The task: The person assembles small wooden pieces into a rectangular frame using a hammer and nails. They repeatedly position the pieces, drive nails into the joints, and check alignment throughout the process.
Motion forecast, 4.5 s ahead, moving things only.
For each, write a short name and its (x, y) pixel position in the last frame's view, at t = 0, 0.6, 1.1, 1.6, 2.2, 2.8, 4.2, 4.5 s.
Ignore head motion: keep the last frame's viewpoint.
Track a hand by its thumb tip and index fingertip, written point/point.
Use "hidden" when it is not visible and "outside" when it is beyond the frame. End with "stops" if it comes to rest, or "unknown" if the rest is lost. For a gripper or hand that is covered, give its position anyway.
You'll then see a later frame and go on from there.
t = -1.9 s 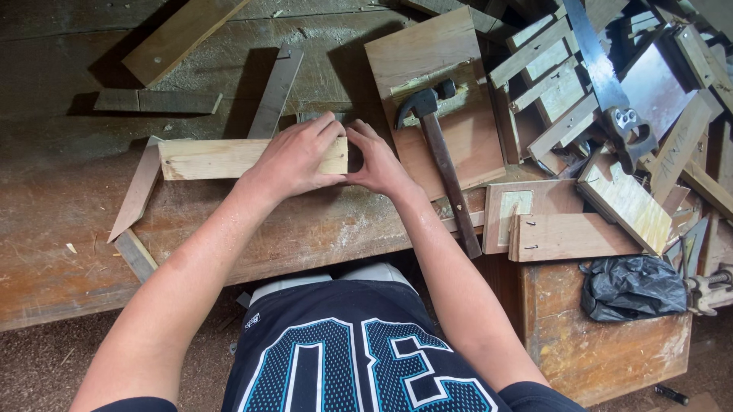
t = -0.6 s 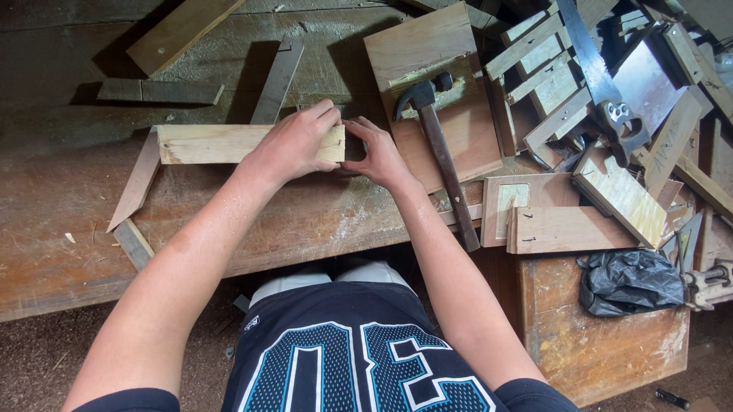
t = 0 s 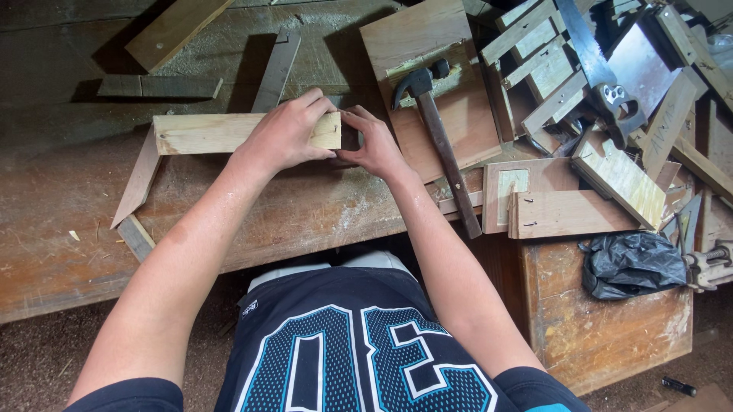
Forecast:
pale wooden plank assembly with nails: (242, 133) (223, 112) (235, 106) (239, 108) stops
short wooden piece: hidden (334, 136) (335, 113) stops
left hand: (332, 161)/(332, 114) (323, 144)/(326, 96) (324, 130)/(322, 80) (324, 125)/(324, 83) (329, 120)/(326, 75) (330, 120)/(326, 76) (323, 124)/(324, 73) (324, 124)/(325, 72)
right hand: (336, 153)/(337, 111) (325, 153)/(328, 113) (326, 140)/(335, 100) (326, 137)/(336, 99) (328, 128)/(341, 98) stops

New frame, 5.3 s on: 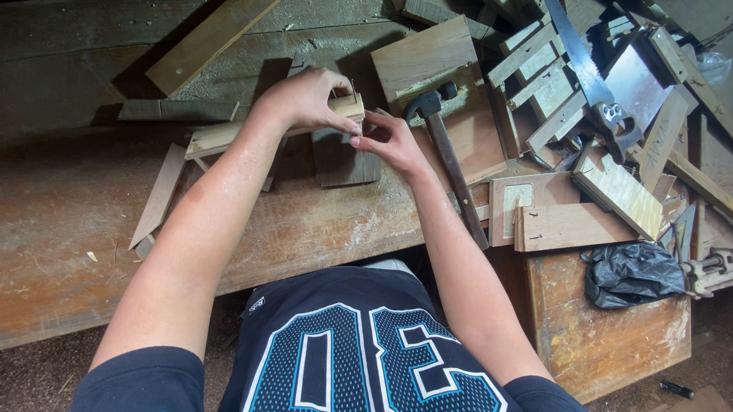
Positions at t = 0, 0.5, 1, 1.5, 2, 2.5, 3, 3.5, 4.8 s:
pale wooden plank assembly with nails: (273, 125) (268, 129) (267, 133) (270, 132) (268, 126) (266, 128) (266, 129) (273, 147) (284, 144)
short wooden piece: (359, 128) (364, 141) (362, 141) (352, 148) (354, 133) (353, 134) (352, 135) (362, 161) hidden
left hand: (353, 137)/(347, 94) (349, 150)/(345, 107) (349, 157)/(345, 112) (347, 156)/(345, 108) (347, 143)/(343, 108) (346, 147)/(342, 108) (348, 147)/(344, 111) (360, 167)/(356, 119) (360, 170)/(363, 130)
right hand: (350, 144)/(359, 111) (362, 155)/(359, 125) (353, 169)/(357, 127) (344, 159)/(349, 122) (346, 153)/(350, 119) (344, 152)/(350, 117) (344, 153)/(349, 119) (352, 169)/(357, 132) (358, 169)/(361, 131)

